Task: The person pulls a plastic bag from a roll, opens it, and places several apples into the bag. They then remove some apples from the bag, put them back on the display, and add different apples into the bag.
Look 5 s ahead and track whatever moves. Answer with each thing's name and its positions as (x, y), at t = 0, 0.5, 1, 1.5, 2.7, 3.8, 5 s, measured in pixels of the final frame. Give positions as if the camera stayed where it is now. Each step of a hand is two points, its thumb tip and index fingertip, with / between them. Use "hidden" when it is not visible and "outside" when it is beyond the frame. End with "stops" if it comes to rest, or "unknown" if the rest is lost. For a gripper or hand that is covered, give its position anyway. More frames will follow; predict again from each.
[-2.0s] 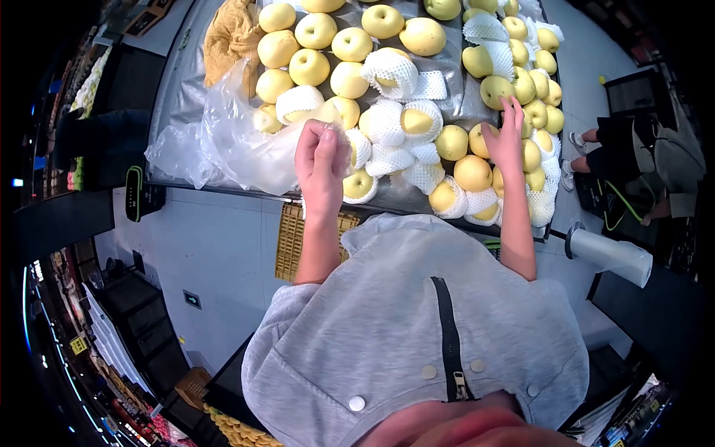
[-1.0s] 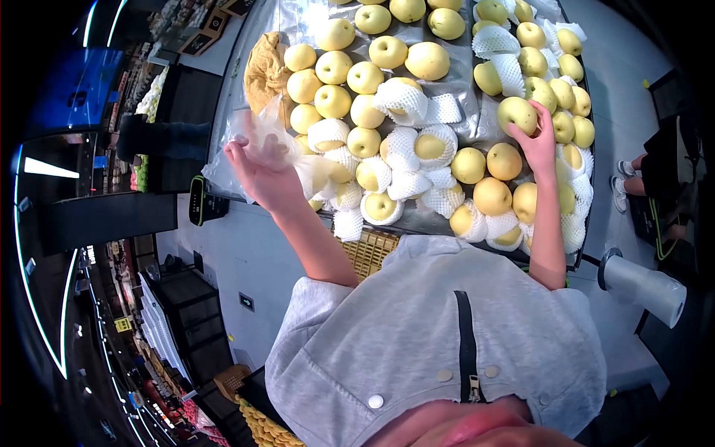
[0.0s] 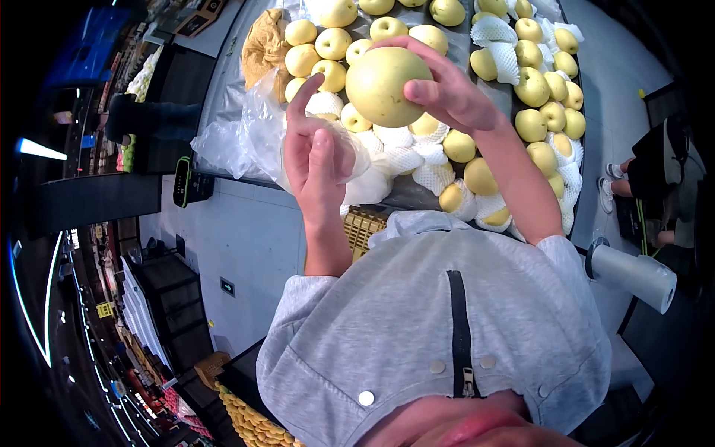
clear plastic bag: (357, 170) (287, 192) (267, 224) (316, 221) (314, 126) (402, 115) (409, 113)
yellow-green apple: (388, 87) (267, 132) hidden hidden hidden hidden hidden
left hand: (318, 130)/(329, 131) (187, 178)/(206, 169) (193, 125)/(206, 118) (276, 108)/(284, 108) (227, 112)/(233, 112) (385, 125)/(389, 128) (429, 144)/(421, 133)
right hand: (406, 91)/(372, 53) (270, 112)/(242, 119) (303, 173)/(293, 156) (317, 208)/(307, 189) (295, 124)/(290, 125) (454, 163)/(451, 154) (533, 152)/(554, 139)

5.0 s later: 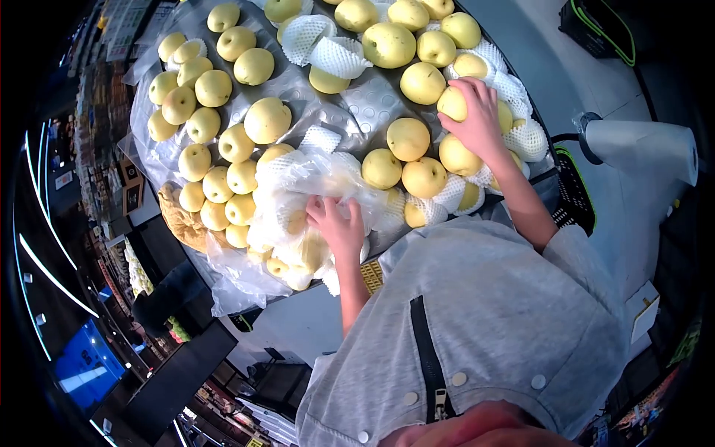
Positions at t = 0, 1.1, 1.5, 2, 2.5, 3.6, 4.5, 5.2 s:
clear plastic bag: (313, 196) (302, 206) (300, 214) (297, 240) (289, 320) (287, 296) (292, 258) (290, 262)
yellow-green apple in foam net: (333, 70) (325, 81) (321, 79) (329, 163) (308, 263) hidden hidden hidden
golden apple: (408, 139) (408, 139) (408, 139) (408, 139) (408, 139) (408, 139) (348, 198) hidden
left hand: (352, 202)/(338, 199) (347, 205)/(335, 204) (344, 214)/(333, 212) (307, 254)/(301, 253) (335, 322)/(322, 323) (280, 340)/(280, 328) (318, 227)/(323, 222) (330, 231)/(334, 229)
right hand: (445, 114)/(452, 82) (341, 94)/(301, 66) (331, 100)/(300, 64) (332, 192)/(305, 133) (330, 276)/(305, 253) (318, 279)/(288, 267) (343, 202)/(330, 184) (389, 251)/(367, 244)

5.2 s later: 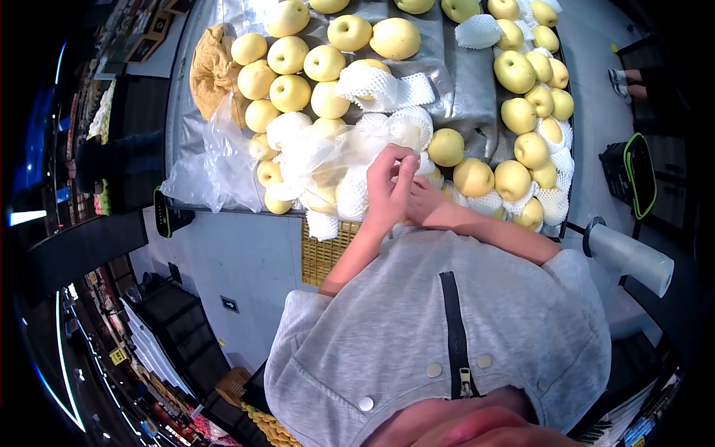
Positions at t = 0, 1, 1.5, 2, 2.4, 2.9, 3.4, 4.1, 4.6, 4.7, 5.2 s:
clear plastic bag: (341, 162) (412, 155) (405, 162) (388, 167) (363, 189) (352, 189) (332, 170) (459, 118) (432, 143) (436, 140) (428, 133)
yellow-green apple in foam net: hidden hidden hidden hidden hidden hidden (373, 137) (509, 121) hidden hidden hidden
yellow apple: (518, 115) (518, 115) (517, 111) (513, 130) (345, 197) hidden hidden hidden hidden hidden hidden
left hand: (412, 159)/(413, 160) (373, 143)/(378, 147) (375, 154)/(381, 160) (388, 163)/(394, 167) (423, 201)/(422, 199) (319, 199)/(331, 199) (185, 181)/(204, 192) (363, 110)/(371, 121) (346, 144)/(331, 137) (380, 156)/(379, 148) (362, 101)/(352, 63)
right hand: (405, 220)/(392, 202) (564, 130)/(557, 137) (511, 126)/(522, 95) (535, 132)/(506, 106) (358, 208)/(333, 175) (369, 190)/(364, 169) (408, 105)/(401, 118) (543, 90)/(530, 88) (485, 120)/(482, 129) (476, 120)/(475, 129) (465, 116)/(461, 117)

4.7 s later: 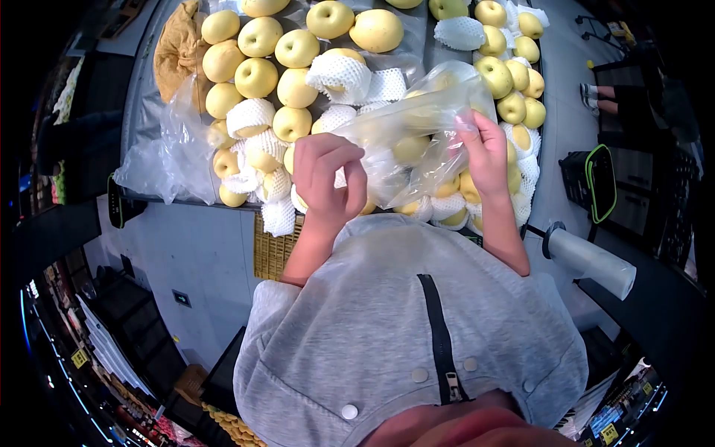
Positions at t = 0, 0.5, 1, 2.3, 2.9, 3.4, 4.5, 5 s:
clear plastic bag: (411, 140) (401, 131) (416, 140) (471, 129) (465, 149) (461, 149) (348, 183) (349, 175)
golden apple in foam net: (340, 75) (345, 77) (335, 87) (460, 107) (456, 150) (442, 155) (305, 163) hidden
left hand: (352, 154)/(354, 145) (333, 92)/(330, 51) (350, 112)/(323, 63) (474, 108)/(473, 83) (466, 161)/(464, 127) (415, 156)/(400, 160) (254, 173)/(278, 184) (377, 155)/(376, 184)
right hand: (455, 123)/(453, 132) (442, 117)/(438, 119) (458, 128)/(465, 132) (512, 168)/(519, 155) (494, 172)/(501, 160) (512, 161)/(500, 159) (441, 123)/(429, 143) (496, 155)/(512, 142)

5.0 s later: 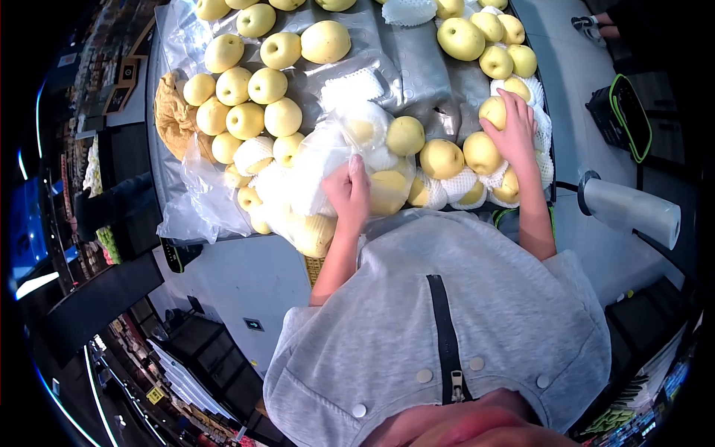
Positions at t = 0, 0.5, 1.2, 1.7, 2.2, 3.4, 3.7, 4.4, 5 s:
clear plastic bag: (335, 184) (314, 194) (305, 189) (322, 175) (322, 181) (303, 203) (279, 236) (294, 210) (420, 87)
yellow apple: (495, 113) (429, 116) (392, 211) stops
large golden apple: (441, 159) (441, 159) (441, 159) (441, 159) (441, 159) (439, 147) (327, 167) (317, 182) (408, 72)
left hand: (355, 159)/(365, 185) (334, 155)/(350, 176) (313, 151)/(332, 172) (312, 157)/(334, 182) (310, 165)/(331, 186) (313, 175)/(332, 198) (282, 211)/(312, 227) (224, 236)/(257, 243) (322, 74)/(351, 105)
right hand: (490, 117)/(501, 98) (421, 122)/(418, 93) (397, 219)/(384, 203) (500, 80)/(501, 77) (467, 92)/(467, 96) (428, 158)/(421, 127) (318, 197)/(306, 163) (350, 127)/(346, 123) (505, 8)/(500, 34)

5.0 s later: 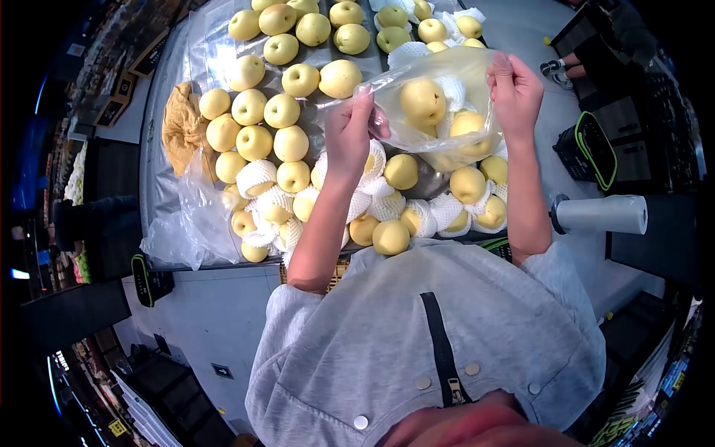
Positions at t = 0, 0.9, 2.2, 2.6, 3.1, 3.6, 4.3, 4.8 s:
clear plastic bag: (436, 110) (438, 135) (437, 135) (427, 124) (428, 130) (427, 127) (418, 140) (416, 150)
yellow apple: (391, 237) (395, 234) (441, 122) (439, 156) (381, 13) outside (386, 7) (386, 7)
large golden apple: (422, 102) (457, 160) (445, 165) (443, 166) (440, 167) (444, 160) (432, 177) (428, 196)
left hand: (365, 91)/(381, 120) (406, 246)/(399, 215) (448, 144)/(438, 97) (436, 182)/(444, 129) (387, 30)/(371, 1) (378, 10)/outside (296, 130)/(277, 100) (297, 120)/(278, 92)
right hand: (496, 55)/(491, 74) (457, 92)/(455, 104) (486, 97)/(479, 107) (480, 106)/(475, 117) (464, 140)/(465, 146) (462, 131)/(461, 142) (450, 152)/(450, 162) (451, 169)/(449, 177)

